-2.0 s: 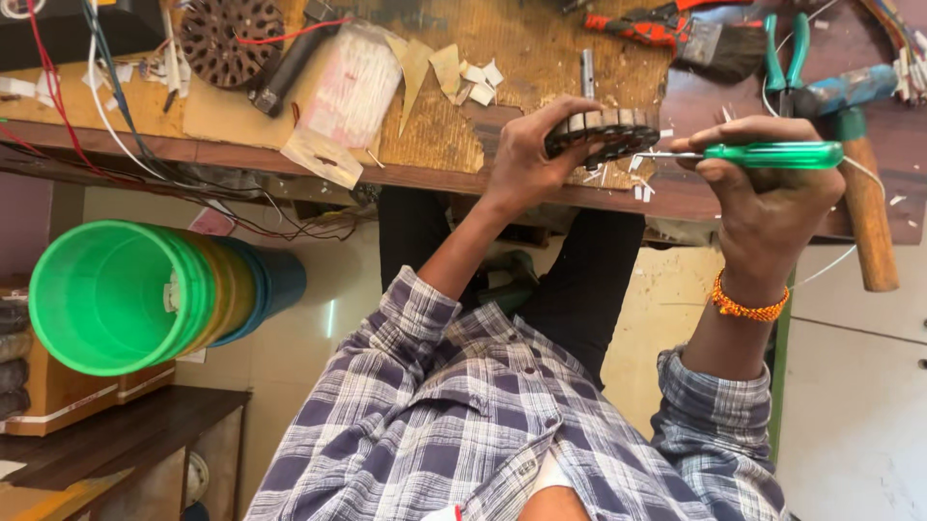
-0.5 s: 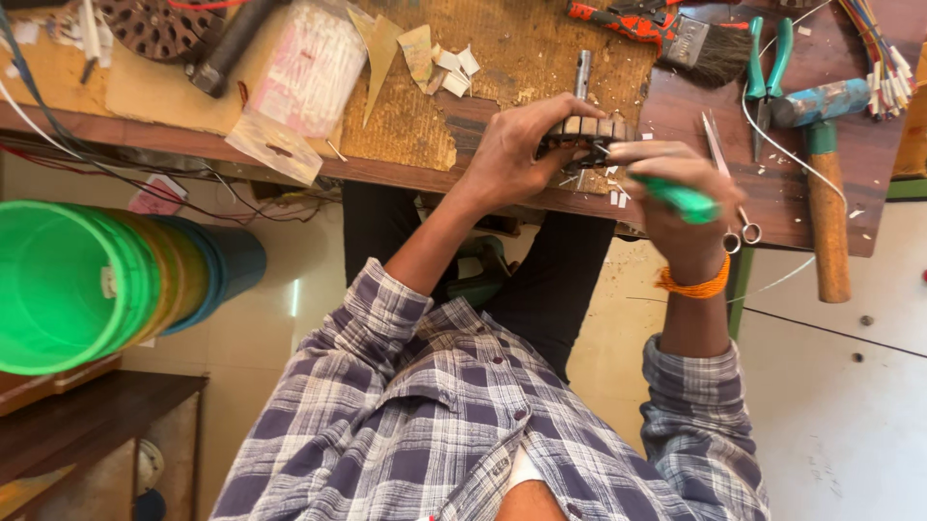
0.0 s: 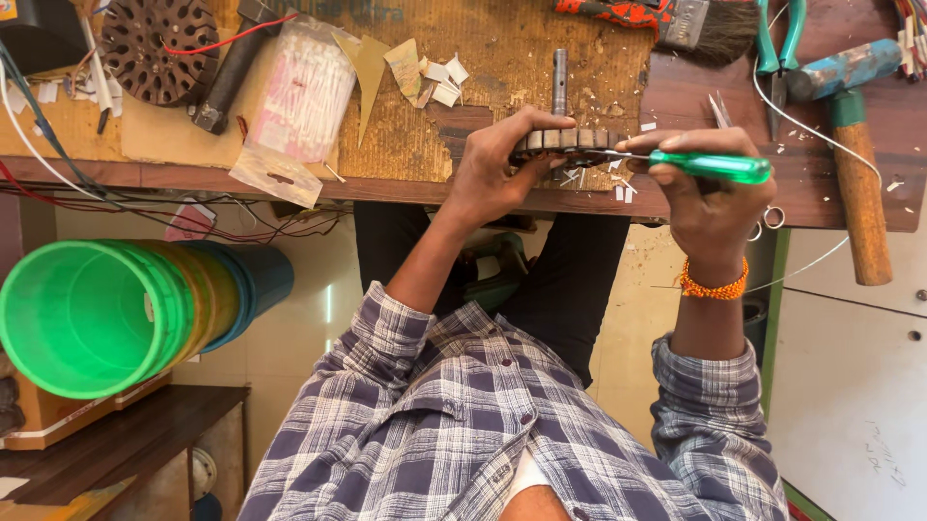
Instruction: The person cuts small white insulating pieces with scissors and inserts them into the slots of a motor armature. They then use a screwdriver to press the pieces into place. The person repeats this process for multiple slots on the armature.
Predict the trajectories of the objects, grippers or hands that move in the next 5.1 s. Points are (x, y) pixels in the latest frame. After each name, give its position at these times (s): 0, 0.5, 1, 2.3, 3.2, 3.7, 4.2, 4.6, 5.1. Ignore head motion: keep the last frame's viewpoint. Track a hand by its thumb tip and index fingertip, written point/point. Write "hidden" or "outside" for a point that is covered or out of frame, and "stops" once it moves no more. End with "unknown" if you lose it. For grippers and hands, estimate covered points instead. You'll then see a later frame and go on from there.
round slotted motor armature with shaft: (568, 145) (578, 141) (577, 137) (576, 175) (546, 158) (576, 135) (596, 138) stops
green-handled screwdriver: (688, 164) (666, 176) (642, 207) (603, 73) (603, 73) (603, 73) (603, 73) (688, 109) (656, 221)
left hand: (554, 160)/(568, 121) (562, 157)/(582, 115) (561, 152)/(576, 111) (559, 181)/(558, 153) (542, 176)/(542, 133) (560, 150)/(572, 117) (573, 164)/(572, 123) (584, 158)/(614, 80) (579, 159)/(603, 100)
right hand: (654, 165)/(672, 142) (623, 167)/(644, 145) (596, 183)/(625, 173) (598, 197)/(579, 149) (575, 182)/(562, 103) (595, 165)/(599, 77) (625, 101)/(613, 44) (664, 113)/(664, 99) (608, 216)/(633, 185)

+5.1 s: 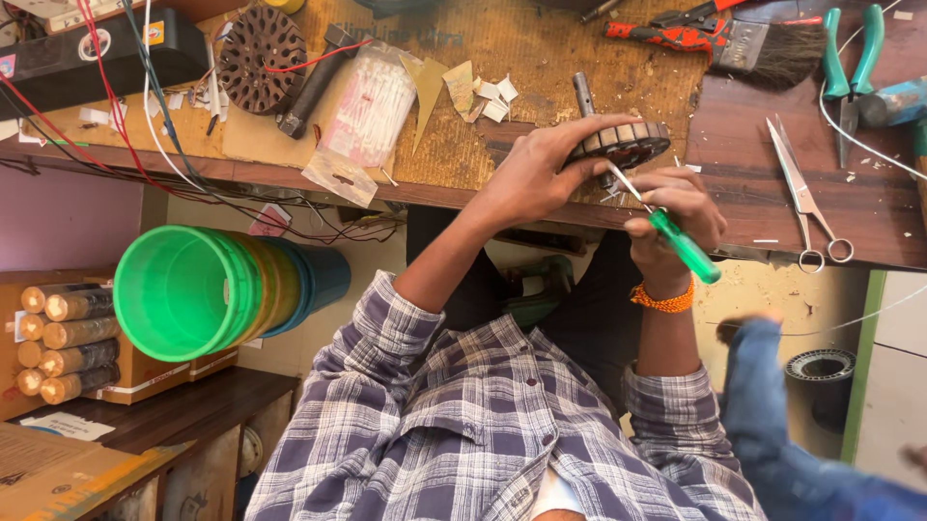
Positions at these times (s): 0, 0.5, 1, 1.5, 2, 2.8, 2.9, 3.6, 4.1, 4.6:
round slotted motor armature with shaft: (620, 145) (615, 148) (612, 154) (618, 146) (623, 140) (627, 132) (628, 132) (638, 130) (629, 158) (621, 173)
green-handled screwdriver: (666, 229) (677, 216) (690, 226) (672, 217) (662, 219) (656, 217) (660, 215) (662, 215) (652, 264) (730, 95)
small white insulating piece: hidden hidden hidden hidden hidden hidden hidden hidden (625, 142) (617, 160)
left hand: (604, 170)/(629, 113) (602, 175)/(633, 119) (595, 179)/(627, 124) (600, 173)/(630, 118) (601, 173)/(630, 116) (608, 166)/(627, 109) (610, 162)/(632, 107) (621, 158)/(648, 107) (614, 187)/(649, 107) (594, 202)/(622, 95)
right hand: (623, 224)/(654, 197) (636, 215)/(653, 181) (651, 201)/(690, 191) (632, 194)/(664, 196) (627, 193)/(656, 195) (630, 186)/(657, 197) (635, 185)/(661, 196) (639, 171)/(661, 188) (626, 237)/(653, 237) (740, 105)/(755, 85)

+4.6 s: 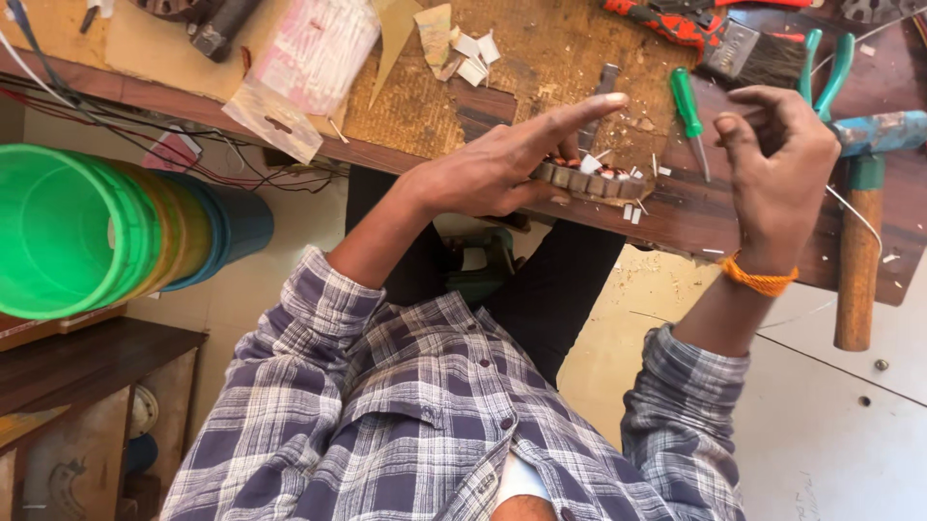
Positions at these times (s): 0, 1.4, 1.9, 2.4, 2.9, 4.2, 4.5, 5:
round slotted motor armature with shaft: (591, 179) (597, 145) (604, 144) (610, 127) (625, 105) (614, 126) (622, 124) (647, 128)
small white insulating piece: (589, 165) (725, 193) (612, 186) (604, 169) (621, 158) hidden hidden hidden
left hand: (556, 202)/(610, 99) (580, 169)/(612, 117) (587, 166)/(611, 118) (585, 149)/(611, 105) (619, 131)/(614, 93) (605, 142)/(608, 106) (601, 131)/(607, 106) (616, 127)/(628, 104)
right hand: (708, 124)/(723, 105) (728, 202)/(717, 196) (617, 180)/(626, 182) (607, 167)/(625, 162) (623, 155)/(644, 154) (645, 150)/(641, 138) (650, 151)/(643, 134) (657, 148)/(660, 143)

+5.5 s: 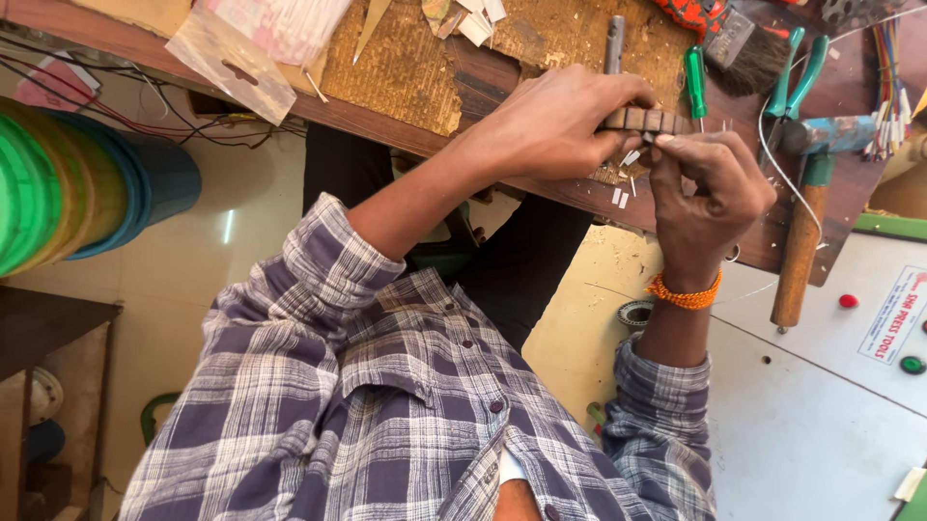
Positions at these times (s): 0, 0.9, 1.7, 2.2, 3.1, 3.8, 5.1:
round slotted motor armature with shaft: (640, 122) (645, 130) (619, 102) (630, 121) (590, 128) (588, 128) (602, 168)
left hand: (633, 138)/(648, 101) (624, 151)/(622, 127) (611, 122)/(618, 94) (608, 136)/(641, 100) (584, 151)/(596, 97) (583, 163)/(598, 106) (586, 182)/(593, 144)
right hand: (659, 142)/(668, 143) (655, 158)/(653, 152) (641, 140)/(636, 115) (614, 144)/(667, 100) (584, 151)/(616, 106) (594, 146)/(621, 108) (601, 179)/(627, 162)

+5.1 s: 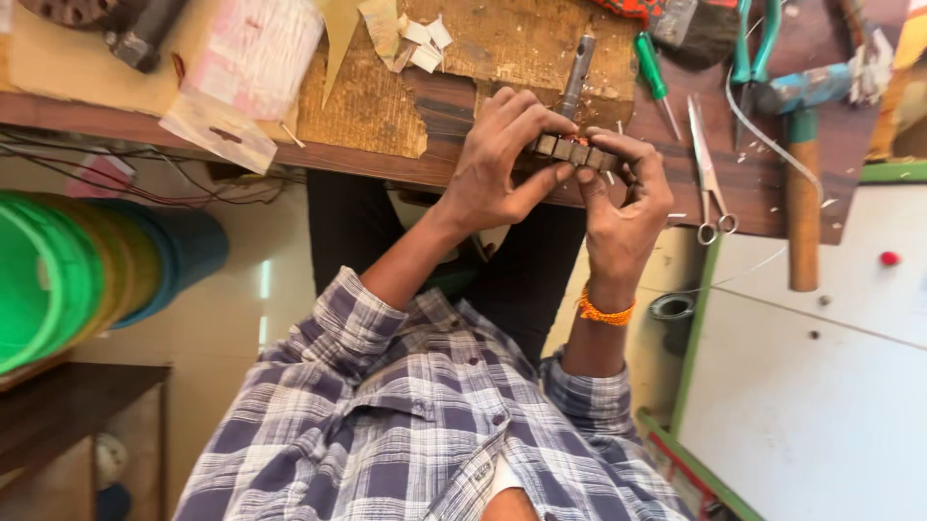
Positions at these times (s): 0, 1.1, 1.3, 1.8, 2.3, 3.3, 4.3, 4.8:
round slotted motor armature with shaft: (577, 152) (575, 146) (572, 148) (560, 150) (561, 123) (575, 107) (601, 83) (601, 83)
steel scissors: (707, 174) (707, 174) (707, 174) (707, 174) (707, 174) (697, 164) (701, 189) (717, 253)
left hand: (564, 168)/(562, 130) (561, 167)/(556, 134) (559, 169)/(560, 119) (544, 164)/(553, 133) (552, 140)/(556, 101) (542, 107)/(551, 69) outside (429, 42)/(427, 17)
right hand: (579, 162)/(599, 141) (582, 160)/(597, 130) (575, 160)/(593, 127) (570, 153)/(586, 124) (577, 155)/(574, 131) (682, 184)/(677, 161) (686, 251)/(731, 215) (677, 264)/(700, 251)

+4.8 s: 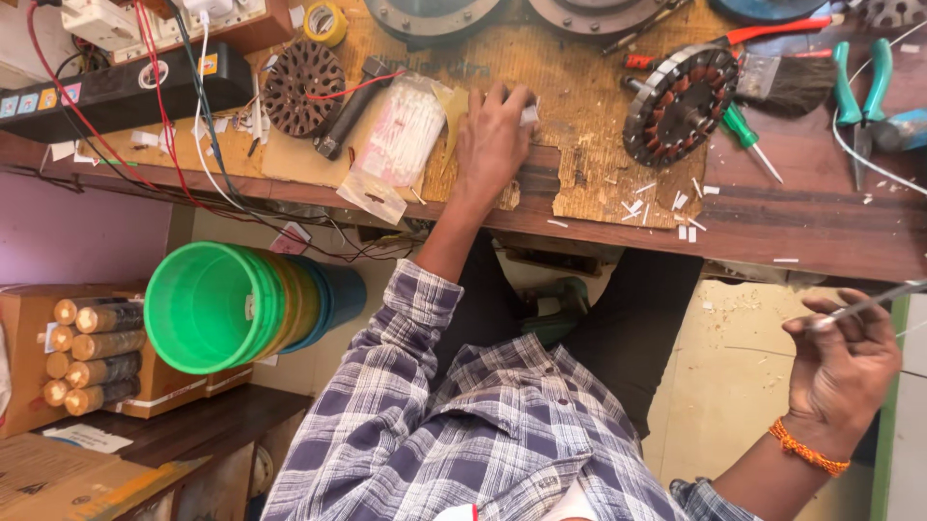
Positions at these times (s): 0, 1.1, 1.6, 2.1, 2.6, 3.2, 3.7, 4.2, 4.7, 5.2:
steel scissors: (866, 304) (688, 276) (664, 252) (606, 253) (572, 275) (583, 257) (584, 258) (595, 254) (629, 256) (668, 197)
small white insulating piece: hidden (587, 269) (573, 256) (560, 242) (556, 235) (565, 218) (566, 218) (575, 216) (573, 216) (595, 253)
left hand: (528, 119)/(526, 101) (581, 260)/(582, 247) (573, 281)/(581, 270) (553, 241)/(555, 228) (549, 226)/(549, 226) (557, 208)/(558, 207) (559, 207)/(560, 209) (567, 204)/(567, 207) (569, 206)/(579, 201) (593, 259)/(582, 197)
right hand: (813, 318)/(845, 304) (593, 272)/(616, 261) (573, 271)/(593, 260) (579, 316)/(569, 284) (582, 359)/(557, 319) (593, 347)/(570, 304) (597, 351)/(569, 301) (601, 341)/(584, 302) (623, 328)/(609, 300) (602, 262)/(608, 229)

